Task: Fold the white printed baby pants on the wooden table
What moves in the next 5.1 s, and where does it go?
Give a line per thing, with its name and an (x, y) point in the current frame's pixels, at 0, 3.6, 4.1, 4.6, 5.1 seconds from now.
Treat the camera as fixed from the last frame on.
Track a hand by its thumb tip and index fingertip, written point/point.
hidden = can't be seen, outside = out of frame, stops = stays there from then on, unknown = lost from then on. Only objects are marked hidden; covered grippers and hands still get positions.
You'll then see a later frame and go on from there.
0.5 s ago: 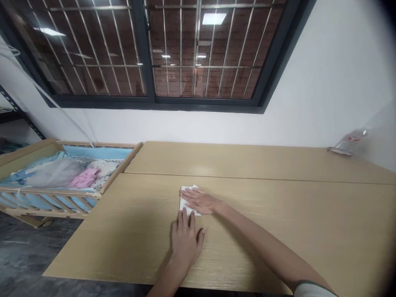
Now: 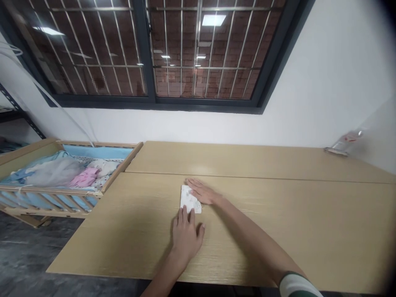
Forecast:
white printed baby pants: (190, 200) (157, 262) (193, 236) (194, 218) (194, 216)
left hand: (200, 223)/(193, 209) (107, 236)/(113, 226) (168, 188)/(171, 190) (176, 178)/(176, 178) (189, 184)/(189, 183)
right hand: (190, 191)/(186, 181) (193, 238)/(191, 232) (213, 189)/(211, 189) (208, 179)/(207, 179) (207, 177)/(207, 177)

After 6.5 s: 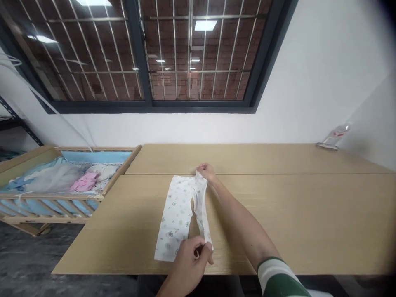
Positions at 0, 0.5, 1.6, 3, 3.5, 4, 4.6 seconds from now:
white printed baby pants: (184, 215) (175, 217) (174, 213) (179, 215) (185, 223) (188, 208) (187, 202)
left hand: (210, 240)/(211, 261) (171, 248)/(169, 270) (171, 275)/(176, 257) (172, 269)/(177, 256) (170, 271)/(174, 266) (178, 188)/(180, 188) (192, 213)/(188, 203)
right hand: (197, 168)/(200, 167) (176, 173)/(179, 170) (160, 251)/(149, 234) (188, 263)/(183, 251) (202, 262)/(192, 259) (197, 191)/(195, 189) (192, 185)/(191, 178)

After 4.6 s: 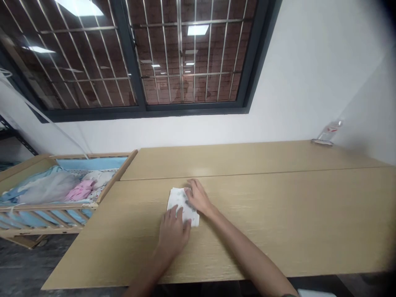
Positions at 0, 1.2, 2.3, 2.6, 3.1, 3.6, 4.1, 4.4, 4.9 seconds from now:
white printed baby pants: (183, 206) (181, 211) (182, 202) (184, 197) (183, 194) (185, 196) (183, 196) (185, 196) (186, 200)
left hand: (187, 217)/(184, 207) (192, 240)/(188, 220) (170, 204)/(170, 206) (173, 194)/(172, 195) (184, 198)/(180, 184) (185, 202)/(177, 188) (184, 208)/(179, 192) (176, 198)/(177, 195) (179, 202)/(177, 195)
right hand: (187, 188)/(187, 181) (175, 197)/(171, 186) (191, 200)/(190, 198) (194, 191)/(194, 192) (188, 195)/(187, 183) (186, 200)/(190, 186) (189, 206)/(186, 188) (193, 198)/(190, 186) (193, 187)/(201, 183)

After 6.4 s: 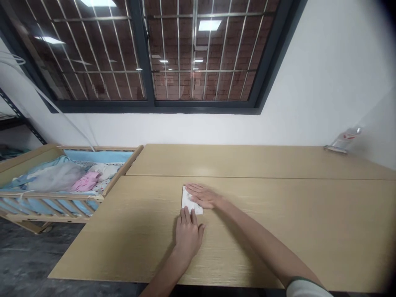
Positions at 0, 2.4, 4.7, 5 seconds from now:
white printed baby pants: (191, 201) hidden outside (193, 267)

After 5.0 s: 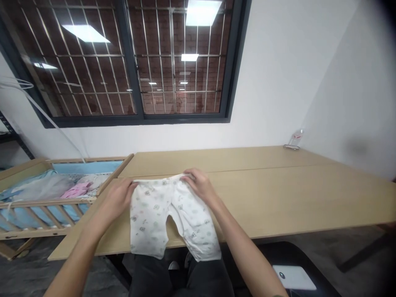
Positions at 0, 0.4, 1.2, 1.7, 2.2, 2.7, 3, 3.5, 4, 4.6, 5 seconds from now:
white printed baby pants: (171, 213) (178, 222) (180, 207) (178, 204) (179, 205) (167, 207) (165, 209) (161, 212) (161, 207) stops
left hand: (137, 184)/(135, 188) (164, 185)/(163, 181) (172, 184)/(169, 179) (211, 228)/(206, 226) (211, 230)/(211, 232) (175, 219)/(177, 231) (155, 231)/(158, 244) (143, 235)/(143, 249) (160, 250)/(154, 228) (164, 257)/(165, 236) (168, 256)/(166, 235)
right hand: (183, 178)/(183, 175) (193, 180)/(191, 177) (190, 181)/(187, 177) unknown

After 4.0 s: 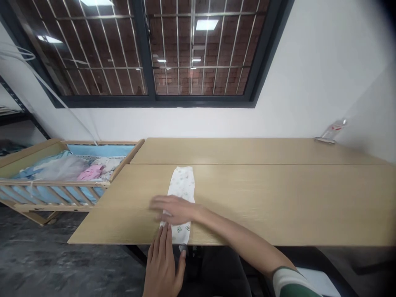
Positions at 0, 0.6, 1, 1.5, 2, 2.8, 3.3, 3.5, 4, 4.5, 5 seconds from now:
white printed baby pants: (179, 203) (179, 203) (179, 203) (189, 200) (191, 200) (200, 218) (200, 199) (196, 195) stops
left hand: (179, 251)/(173, 228) (182, 256)/(184, 235) (187, 256)/(184, 234) (201, 251)/(198, 228) (207, 248)/(202, 226) (183, 260)/(196, 254) (189, 182)/(192, 184) (189, 174)/(191, 177) (205, 209)/(197, 198) (210, 222)/(198, 209) (210, 222)/(200, 205)
right hand: (159, 216)/(149, 206) (173, 194)/(169, 183) (177, 177)/(175, 170) (185, 175)/(181, 168) (193, 185)/(188, 180) (216, 260)/(205, 252) (209, 184)/(205, 180) (204, 177)/(201, 175) (194, 185)/(191, 173) (184, 205)/(177, 197) (188, 189)/(183, 179)

